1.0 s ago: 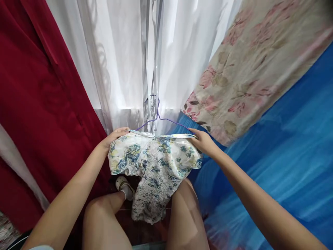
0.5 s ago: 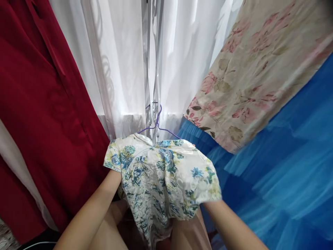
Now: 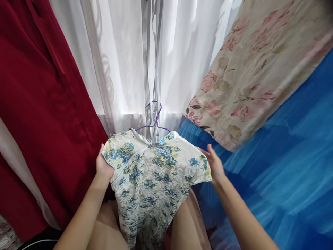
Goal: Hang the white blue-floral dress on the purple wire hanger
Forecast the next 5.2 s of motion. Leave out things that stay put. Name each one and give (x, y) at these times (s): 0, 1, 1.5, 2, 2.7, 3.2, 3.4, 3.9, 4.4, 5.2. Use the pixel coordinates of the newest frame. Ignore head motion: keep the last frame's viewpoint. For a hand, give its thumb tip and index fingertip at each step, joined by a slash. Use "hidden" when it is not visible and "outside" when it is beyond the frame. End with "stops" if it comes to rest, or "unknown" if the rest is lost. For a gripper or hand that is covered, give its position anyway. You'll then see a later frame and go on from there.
white blue-floral dress: (153, 179) hidden hidden (139, 187) (145, 181) (146, 178) (147, 174) (148, 175) (145, 173) (157, 194)
purple wire hanger: (156, 127) hidden hidden (149, 127) stops

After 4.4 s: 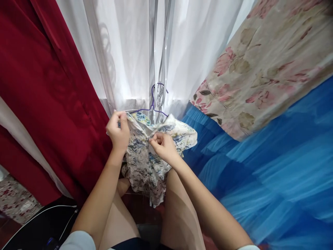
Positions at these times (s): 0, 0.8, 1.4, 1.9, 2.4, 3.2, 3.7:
white blue-floral dress: (148, 158) (160, 177) (183, 196) (178, 178) (157, 167) (150, 161) (153, 165)
left hand: (124, 115)/(128, 117) (151, 151)/(154, 154) (173, 195)/(175, 194) (164, 185)/(168, 181) (135, 165)/(136, 166) (121, 110)/(122, 108) (127, 117)/(126, 121)

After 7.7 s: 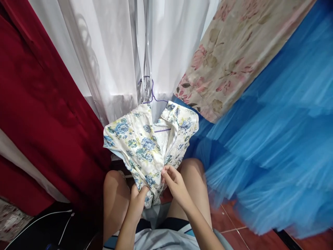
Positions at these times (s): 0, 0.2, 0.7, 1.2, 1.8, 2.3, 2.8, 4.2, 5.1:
white blue-floral dress: (152, 153) (149, 151) (155, 144) (150, 143) (154, 139) (155, 134) (158, 148) (159, 163) (160, 158)
left hand: (148, 185)/(145, 177) (139, 182)/(134, 176) (161, 175)/(163, 175) (156, 176)/(159, 179) (153, 117)/(157, 113) (143, 104)/(145, 107) (119, 130)/(119, 135) unknown
right hand: (162, 170)/(162, 174) (161, 167)/(162, 175) (166, 172)/(169, 181) (165, 127)/(164, 133) (161, 114)/(162, 120) (162, 122)/(166, 128) (175, 135)/(179, 142) (181, 139)/(178, 134) (179, 133)/(175, 123)

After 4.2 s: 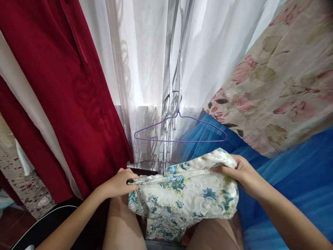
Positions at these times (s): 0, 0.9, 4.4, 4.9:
white blue-floral dress: (180, 198) (181, 192) (155, 185) (156, 183)
purple wire hanger: (179, 124) (179, 124) hidden (167, 120)
right hand: (213, 173)/(209, 165) (210, 163)/(206, 148) (180, 209)/(172, 213) (177, 205)/(176, 217)

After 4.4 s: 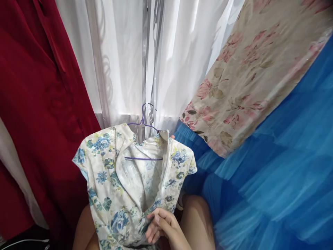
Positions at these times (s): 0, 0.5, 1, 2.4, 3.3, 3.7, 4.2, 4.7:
white blue-floral dress: (133, 194) (134, 192) (136, 184) (140, 180) (139, 178) (139, 175) stops
right hand: (155, 215)/(148, 221) (152, 212)/(152, 225) (149, 215)/(151, 229) (144, 221)/(145, 232) (143, 223)/(144, 233) (146, 221)/(147, 232) (152, 217)/(149, 227) (152, 213)/(149, 221)

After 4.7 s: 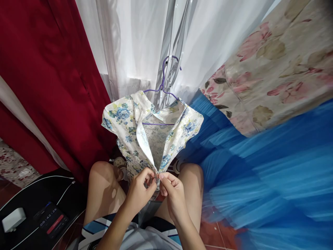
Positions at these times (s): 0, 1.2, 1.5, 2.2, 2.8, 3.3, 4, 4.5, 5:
left hand: (154, 180)/(155, 181) (152, 181)/(152, 181) (151, 181)/(151, 181) (150, 179)/(150, 179) (150, 177)/(150, 178) (149, 176)/(148, 178) (149, 175)/(149, 175) (149, 174)/(148, 175) (150, 119)/(153, 127)
right hand: (162, 175)/(158, 180) (162, 168)/(159, 174) (161, 166)/(159, 172) (162, 156)/(163, 166) (163, 148)/(162, 156) (163, 134)/(163, 144) (164, 113)/(164, 124) (169, 96)/(166, 104) (164, 111)/(162, 118)

